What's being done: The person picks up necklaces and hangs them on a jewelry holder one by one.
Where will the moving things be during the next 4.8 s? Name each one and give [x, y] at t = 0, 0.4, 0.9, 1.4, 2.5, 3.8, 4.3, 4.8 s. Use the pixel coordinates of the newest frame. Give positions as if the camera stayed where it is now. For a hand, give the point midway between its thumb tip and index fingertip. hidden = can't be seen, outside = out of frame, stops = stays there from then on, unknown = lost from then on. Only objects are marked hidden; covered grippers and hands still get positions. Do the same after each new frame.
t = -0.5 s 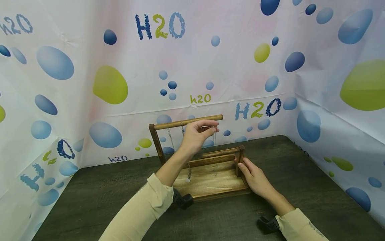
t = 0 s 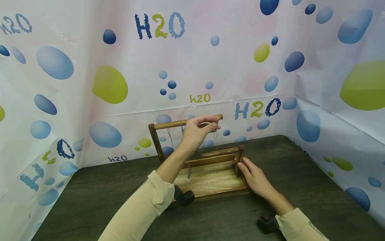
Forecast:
thin silver necklace with ring pendant: [216, 143] [217, 143] [218, 142] [219, 140] [221, 139] [216, 138] [209, 140] [204, 140]
left hand: [218, 121] [219, 117] [222, 115] [225, 112] [229, 112] [221, 111] [215, 113] [209, 113]

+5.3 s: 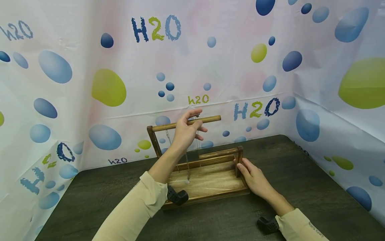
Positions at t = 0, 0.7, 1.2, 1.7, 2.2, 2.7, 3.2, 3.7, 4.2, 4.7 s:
thin silver necklace with ring pendant: [199, 143] [197, 144] [196, 145] [197, 144] [197, 141] [197, 137] [195, 143] [193, 145] [199, 149] [205, 152]
left hand: [202, 115] [200, 116] [200, 116] [199, 123] [200, 124] [200, 126] [194, 129] [189, 133] [182, 142] [205, 165]

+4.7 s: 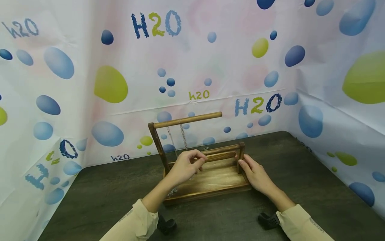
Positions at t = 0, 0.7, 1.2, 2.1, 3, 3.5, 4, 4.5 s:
left hand: [206, 161] [214, 159] [214, 149] [205, 152] unknown

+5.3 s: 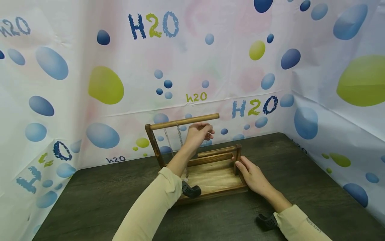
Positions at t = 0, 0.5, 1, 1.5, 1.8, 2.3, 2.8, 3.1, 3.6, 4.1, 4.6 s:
thin silver necklace with ring pendant: [210, 143] [217, 144] [224, 143] [226, 139] [226, 136] [218, 132] [207, 141] [200, 141] [194, 144] [197, 143] [199, 144]
left hand: [212, 127] [221, 128] [229, 125] [229, 110] [231, 103] [224, 104] [209, 113] [202, 116] [197, 121] [193, 126] [192, 162]

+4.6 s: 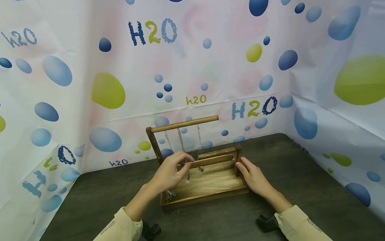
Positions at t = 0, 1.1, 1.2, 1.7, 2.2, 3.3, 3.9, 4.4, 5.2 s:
silver link chain necklace with beads: [170, 195] hidden hidden hidden [175, 192] [182, 174] [185, 159] [190, 150] [203, 145]
left hand: [192, 163] [175, 196] [175, 195] [176, 193] [180, 179] [182, 152] [190, 137] [195, 129] [207, 123]

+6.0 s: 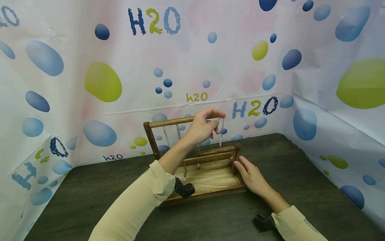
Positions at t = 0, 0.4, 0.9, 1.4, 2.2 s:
left hand: [223, 118] [224, 115] [221, 112] [216, 113] unknown

